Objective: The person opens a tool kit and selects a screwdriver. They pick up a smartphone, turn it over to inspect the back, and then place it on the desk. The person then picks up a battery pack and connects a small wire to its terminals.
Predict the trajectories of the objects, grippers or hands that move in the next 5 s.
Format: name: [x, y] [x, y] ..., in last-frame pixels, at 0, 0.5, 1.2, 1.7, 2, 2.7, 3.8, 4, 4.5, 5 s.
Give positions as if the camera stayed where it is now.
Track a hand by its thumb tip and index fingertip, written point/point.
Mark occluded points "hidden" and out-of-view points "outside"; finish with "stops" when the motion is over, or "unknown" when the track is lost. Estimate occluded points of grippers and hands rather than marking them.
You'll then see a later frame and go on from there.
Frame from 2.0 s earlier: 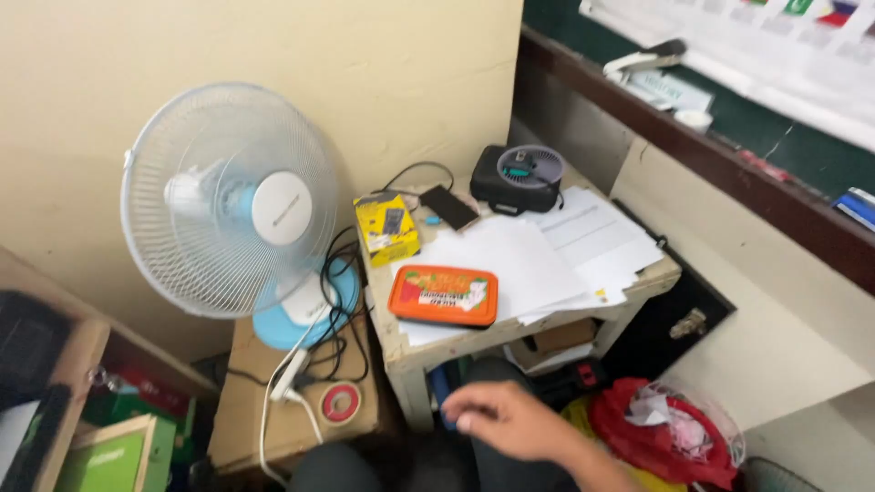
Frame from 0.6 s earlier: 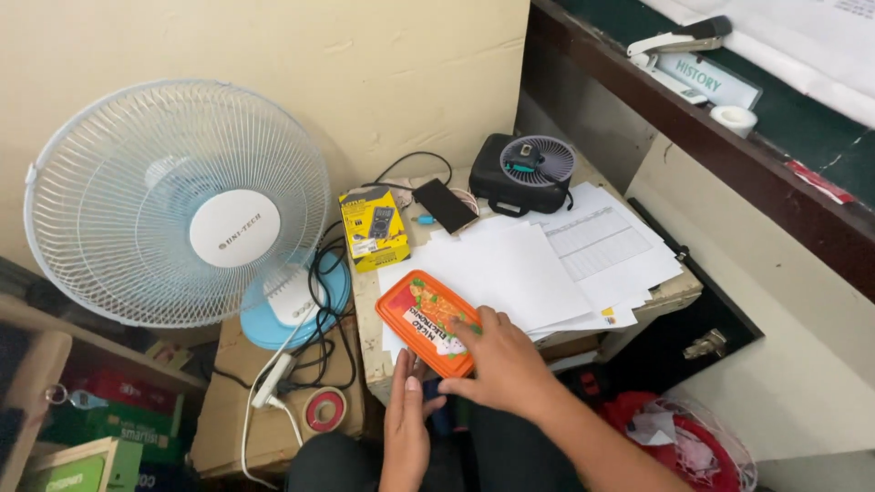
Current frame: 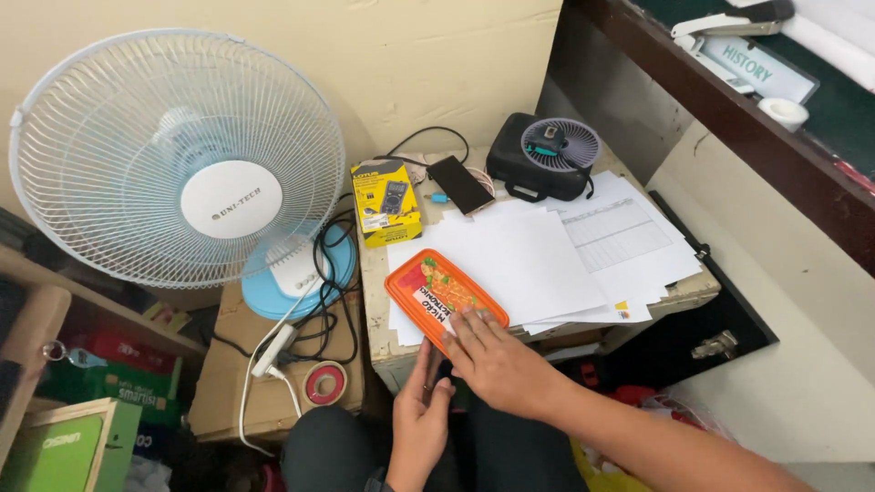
orange plastic lid: [444, 301] [448, 294] [517, 263] [504, 263] stops
black container of hand tools: [443, 309] [444, 305] [445, 304] [455, 305] [575, 241] [604, 235] stops
bundled black power cord: hidden hidden hidden hidden hidden hidden hidden hidden [669, 279] [721, 227]
left hand: [447, 380]/[424, 338] [440, 360]/[418, 335] [441, 347]/[426, 343] [445, 358]/[437, 360] [566, 282]/[555, 281] [595, 264]/[579, 261] [593, 265]/[582, 267] stops
right hand: [454, 372]/[444, 334] [443, 356]/[444, 324] [577, 272]/[565, 268] [510, 323]/[504, 305] [637, 264]/[627, 249] [695, 272]/[682, 260] [672, 243]/[696, 226] [675, 234]/[691, 223] [689, 244]/[684, 231] [728, 242]/[733, 230]

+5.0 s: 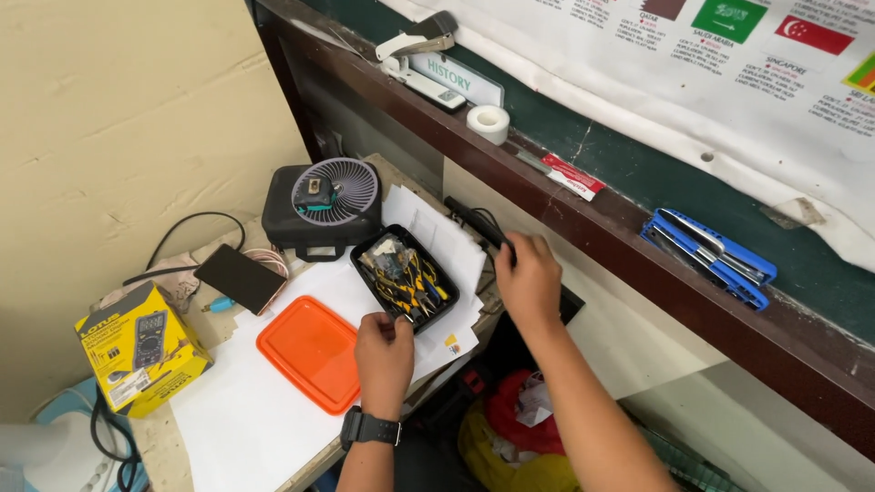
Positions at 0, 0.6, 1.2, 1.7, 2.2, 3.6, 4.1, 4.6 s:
black container of hand tools: [405, 279] [406, 278] [406, 278] [406, 278] [406, 278] [406, 278] [397, 283] [429, 261]
bundled black power cord: [492, 239] [505, 332] [381, 422] outside outside outside stops
left hand: [400, 319]/[397, 321] [377, 332]/[388, 330] [416, 467]/[412, 417] outside outside [339, 439]/[334, 418] [339, 407]/[346, 399] [341, 405]/[347, 397]
right hand: [506, 247]/[507, 233] [570, 337]/[571, 318] [417, 489]/[398, 454] outside outside [423, 347]/[413, 334] [388, 343]/[432, 268] [430, 303]/[464, 249]

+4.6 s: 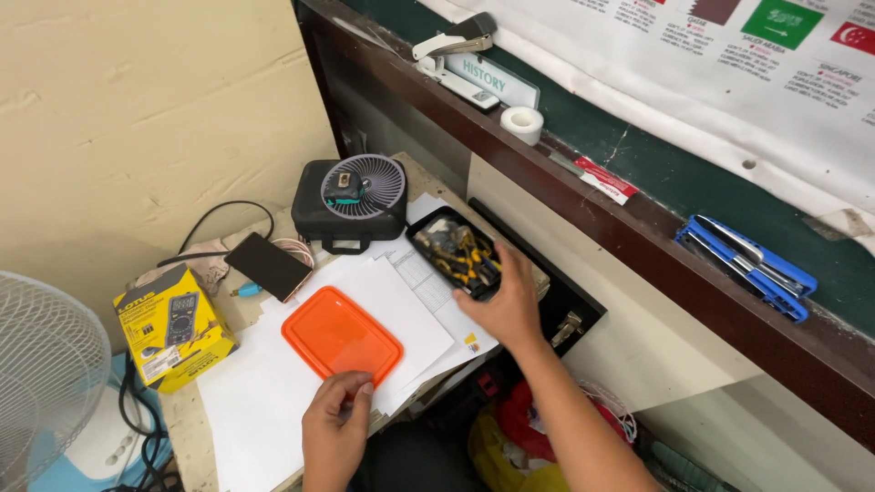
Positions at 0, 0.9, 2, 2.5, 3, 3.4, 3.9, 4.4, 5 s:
orange plastic lid: [342, 339] [351, 334] [415, 297] stops
blue OPPO smartphone: outside outside outside outside outside outside outside outside [268, 401]
left hand: [367, 388]/[373, 381] [320, 385]/[326, 379] outside outside outside outside outside outside [298, 466]/[237, 407]
right hand: [458, 295]/[494, 243] [359, 383]/[362, 363] outside outside outside outside outside outside [294, 420]/[286, 381]

